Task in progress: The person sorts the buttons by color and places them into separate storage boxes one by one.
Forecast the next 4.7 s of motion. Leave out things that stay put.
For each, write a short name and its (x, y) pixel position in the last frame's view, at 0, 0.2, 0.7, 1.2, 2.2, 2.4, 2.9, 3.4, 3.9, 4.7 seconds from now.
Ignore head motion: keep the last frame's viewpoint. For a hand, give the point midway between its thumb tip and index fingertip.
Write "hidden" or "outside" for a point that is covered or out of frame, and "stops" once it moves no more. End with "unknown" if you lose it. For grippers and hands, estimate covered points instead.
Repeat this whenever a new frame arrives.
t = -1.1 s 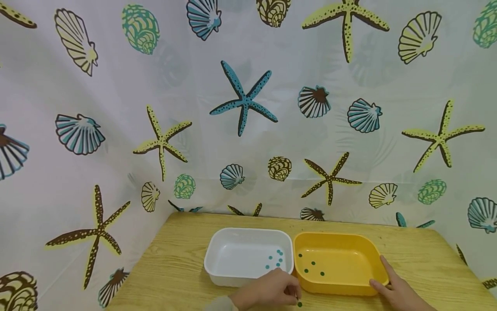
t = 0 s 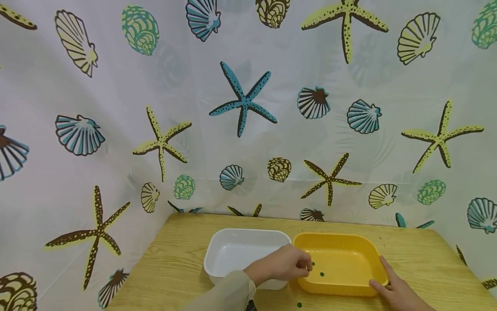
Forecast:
dark green button: (308, 270) (312, 267) (318, 261) (321, 261) (326, 259) (326, 260) (322, 270) stops
left hand: (291, 261) (295, 259) (300, 253) (302, 252) (308, 251) (308, 251) (306, 247) (301, 250) (295, 265) (286, 290)

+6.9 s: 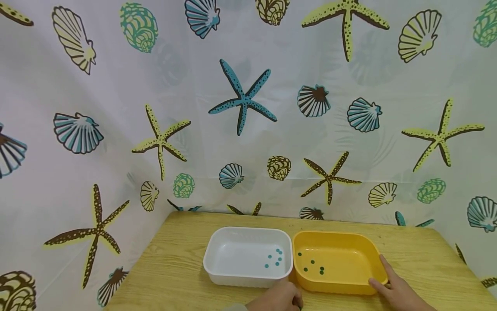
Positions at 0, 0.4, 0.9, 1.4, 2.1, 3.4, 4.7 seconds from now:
dark green button: (300, 308) (302, 307) (304, 307) (308, 302) (312, 289) (316, 257) (322, 252)
left hand: (284, 296) (284, 298) (286, 295) (291, 290) (293, 277) (298, 249) (304, 244)

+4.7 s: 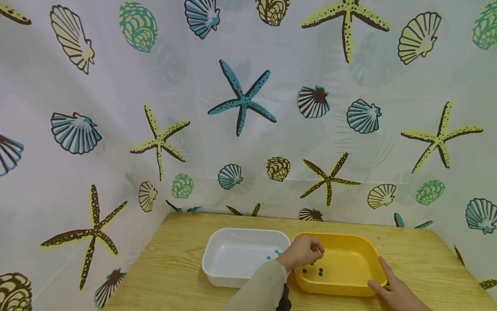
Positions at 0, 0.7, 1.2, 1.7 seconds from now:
dark green button: (322, 253) (321, 252) (315, 263) (315, 263)

